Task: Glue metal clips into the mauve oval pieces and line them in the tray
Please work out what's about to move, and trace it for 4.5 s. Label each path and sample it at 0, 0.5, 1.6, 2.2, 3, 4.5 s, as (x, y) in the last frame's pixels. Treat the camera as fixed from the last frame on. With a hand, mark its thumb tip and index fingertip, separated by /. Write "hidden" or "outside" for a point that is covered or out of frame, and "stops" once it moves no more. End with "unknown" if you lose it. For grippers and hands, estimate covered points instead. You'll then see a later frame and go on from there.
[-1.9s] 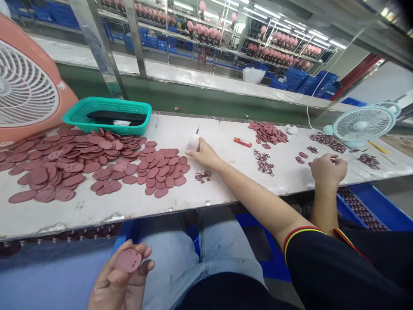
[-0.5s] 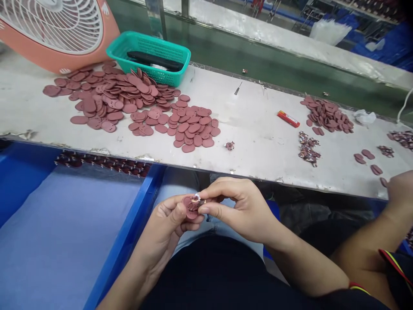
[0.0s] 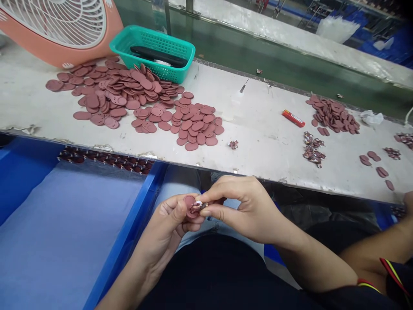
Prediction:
mauve oval piece: (191, 206) (189, 209) (188, 204) (185, 203) (179, 203) hidden
small metal clip: (198, 206) (196, 214) (195, 208) (191, 204) (182, 204) hidden
left hand: (190, 197)/(201, 203) (191, 205)/(197, 201) (190, 201)/(197, 200) (188, 201)/(190, 198) (175, 201)/(183, 197) (81, 164)/(73, 164)
right hand: (201, 210)/(194, 205) (197, 217)/(193, 214) (196, 211)/(192, 211) (192, 210)/(188, 208) (186, 205)/(177, 206) (189, 182)/(173, 175)

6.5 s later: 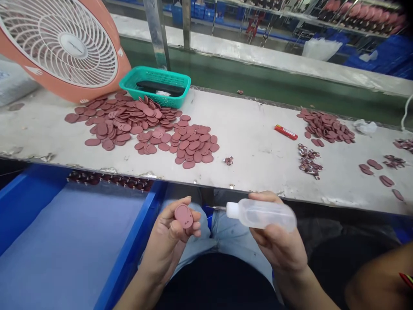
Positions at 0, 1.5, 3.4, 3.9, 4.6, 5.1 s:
translucent glue bottle with needle tip: (263, 215) (248, 235) (227, 118) stops
mauve oval piece: (184, 216) (184, 221) hidden hidden (178, 217) (185, 233)
small metal clip: hidden hidden hidden (240, 126) (229, 176) (192, 225)
right hand: (265, 226)/(251, 199) (246, 243)/(237, 215) (211, 82)/(213, 78) (239, 125)/(241, 123) (230, 176)/(221, 171) (193, 233)/(190, 225)

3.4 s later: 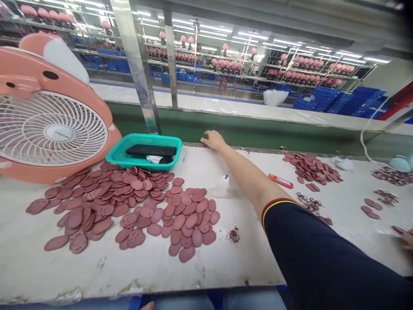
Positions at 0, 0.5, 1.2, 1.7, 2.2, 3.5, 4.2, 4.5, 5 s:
small metal clip: hidden (238, 183) (248, 279) outside outside hidden outside outside outside
right hand: (202, 140)/(204, 136) (237, 182)/(238, 179) (250, 282)/(235, 267) outside outside unknown

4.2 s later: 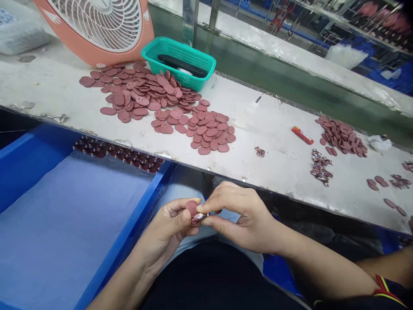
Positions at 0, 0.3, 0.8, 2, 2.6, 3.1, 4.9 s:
translucent glue bottle with needle tip: (253, 108) (253, 108) (253, 108) (253, 108) (253, 108) (245, 113) hidden
mauve oval piece: (192, 210) (184, 205) (179, 194) hidden hidden hidden hidden
small metal clip: (199, 217) (190, 206) (185, 199) hidden hidden hidden hidden
left hand: (194, 210)/(199, 203) (183, 207)/(188, 198) (164, 200)/(179, 188) (101, 158)/(95, 157) (96, 155)/(87, 155) (153, 123)/(152, 122) (176, 211)/(195, 195)
right hand: (203, 225)/(196, 214) (202, 218)/(193, 195) (189, 201)/(182, 195) (196, 187)/(186, 181) (217, 172)/(209, 162) (232, 115)/(239, 112) unknown

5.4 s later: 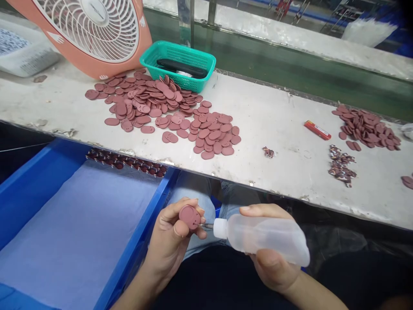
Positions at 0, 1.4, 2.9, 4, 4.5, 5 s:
translucent glue bottle with needle tip: (265, 237) (267, 233) (260, 103) stops
mauve oval piece: (190, 217) (188, 221) (185, 196) (210, 222) (208, 222) (206, 226)
small metal clip: (268, 152) (268, 152) (267, 146) (220, 219) (217, 221) (217, 238)
left hand: (181, 228)/(197, 204) (179, 231)/(193, 208) (190, 189)/(185, 182) (206, 219)/(214, 221) (204, 216)/(211, 222) (211, 223)/(217, 219)
right hand: (261, 260)/(246, 211) (259, 248)/(247, 207) (271, 151)/(267, 148) (223, 228)/(215, 221) (222, 230)/(214, 223) (223, 239)/(215, 239)

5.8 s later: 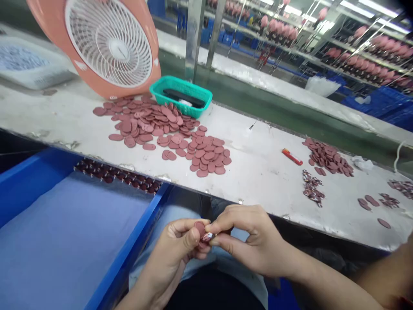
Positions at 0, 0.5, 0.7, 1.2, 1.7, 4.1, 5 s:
mauve oval piece: (200, 230) (198, 237) (197, 238) (193, 236) (187, 227) hidden hidden
small metal clip: (208, 237) (206, 242) (204, 244) (197, 233) (192, 228) hidden hidden
left hand: (203, 226)/(209, 226) (203, 235)/(208, 231) (199, 236)/(204, 232) (191, 232)/(198, 227) (179, 219)/(197, 222) (162, 186)/(165, 172) (189, 191)/(196, 184)
right hand: (212, 240)/(206, 236) (210, 247)/(204, 244) (208, 247)/(201, 245) (210, 242)/(199, 225) (196, 235)/(188, 227) (254, 109)/(257, 107) (235, 140)/(237, 136)

